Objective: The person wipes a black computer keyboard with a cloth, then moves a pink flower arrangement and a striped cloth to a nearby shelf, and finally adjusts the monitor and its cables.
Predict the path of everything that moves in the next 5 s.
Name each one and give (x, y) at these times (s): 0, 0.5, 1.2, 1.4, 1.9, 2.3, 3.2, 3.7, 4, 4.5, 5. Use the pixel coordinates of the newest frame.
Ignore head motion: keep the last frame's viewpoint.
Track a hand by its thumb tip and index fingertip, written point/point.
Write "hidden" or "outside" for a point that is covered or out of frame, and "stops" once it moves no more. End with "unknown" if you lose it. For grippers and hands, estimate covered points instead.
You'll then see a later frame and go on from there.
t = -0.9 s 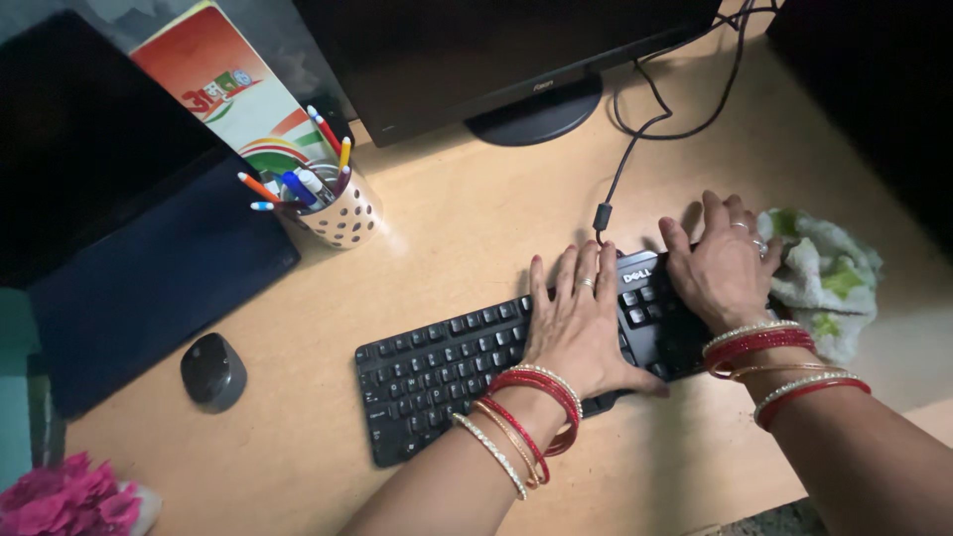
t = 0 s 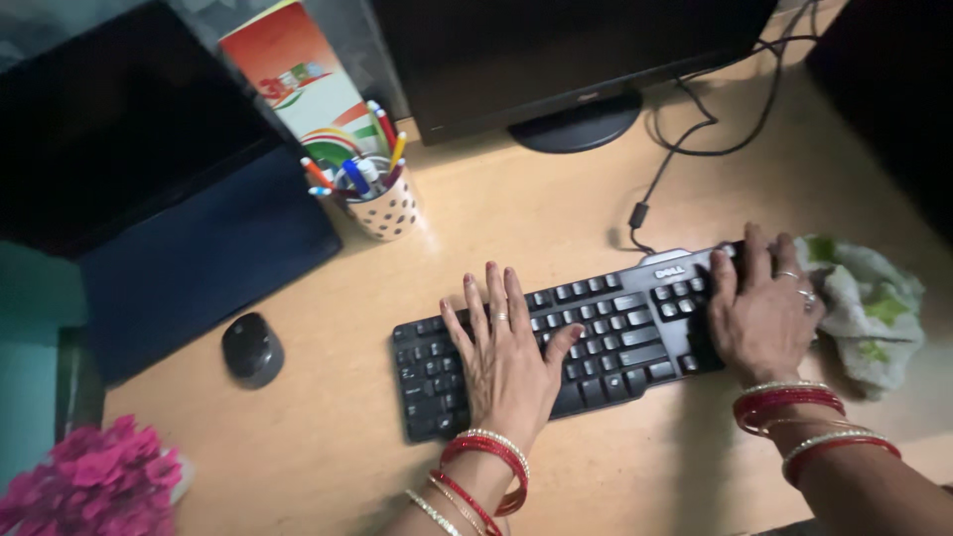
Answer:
left hand: (577, 322)/(500, 269) (538, 332)/(466, 288) (485, 322)/(396, 329) (485, 318)/(397, 329) (494, 322)/(402, 326) (596, 324)/(545, 279) (679, 295)/(662, 242) (712, 282)/(715, 229) (707, 280)/(712, 227) (663, 283)/(641, 231) (574, 306)/(547, 256)
right hand: (722, 263)/(756, 228) (720, 278)/(752, 253) (732, 264)/(745, 262) (733, 252)/(745, 252) (718, 276)/(758, 238) (621, 311)/(633, 262) (688, 281)/(712, 231) (713, 272)/(754, 224) (711, 273)/(750, 224) (689, 270)/(740, 226) (586, 292)/(632, 236)

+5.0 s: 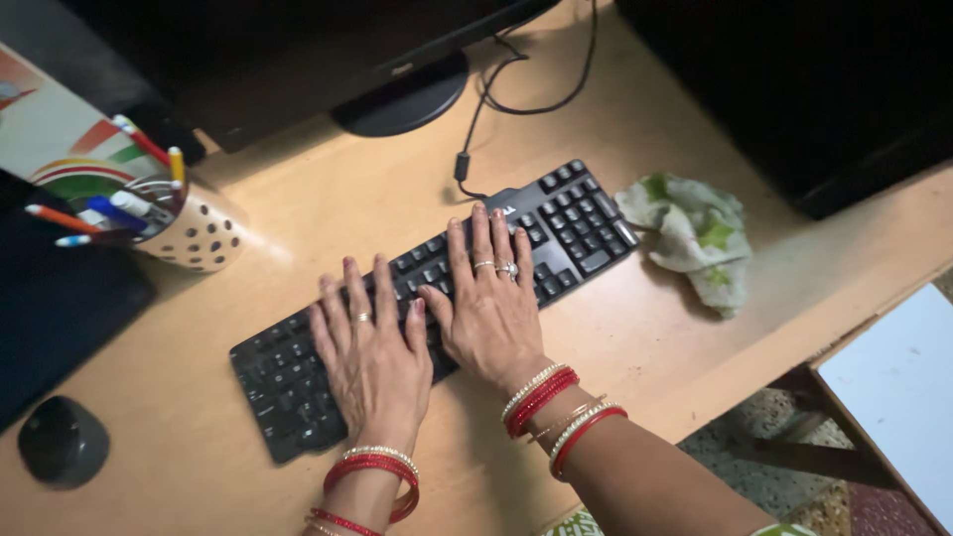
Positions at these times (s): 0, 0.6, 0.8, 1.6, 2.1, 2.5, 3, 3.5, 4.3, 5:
polka-dot pen holder with pens and booklet: (188, 229) (188, 229) (188, 229) (179, 227) (161, 222) (157, 238) (154, 253) stops
open dark blue laptop: (52, 290) (52, 290) (52, 290) (52, 290) (52, 290) (52, 290) (52, 290) outside outside outside
black wireless mouse: (63, 442) (63, 442) (63, 442) (63, 442) (63, 442) (63, 442) (63, 442) (63, 442) (83, 428) (107, 418)
left hand: (416, 304)/(376, 258) (332, 337)/(260, 308) (321, 333)/(239, 310) outside/(45, 219) outside/(94, 204) outside/(90, 226) outside outside (63, 441)/outside (78, 445)/(18, 439)
right hand: (424, 286)/(459, 218) (345, 344)/(344, 275) (340, 344)/(338, 274) (130, 267)/(206, 165) (110, 184)/(167, 136) (93, 190)/(172, 142) (91, 323)/(138, 300) (59, 373)/(121, 290) (39, 477)/(66, 429) (36, 494)/(42, 416)

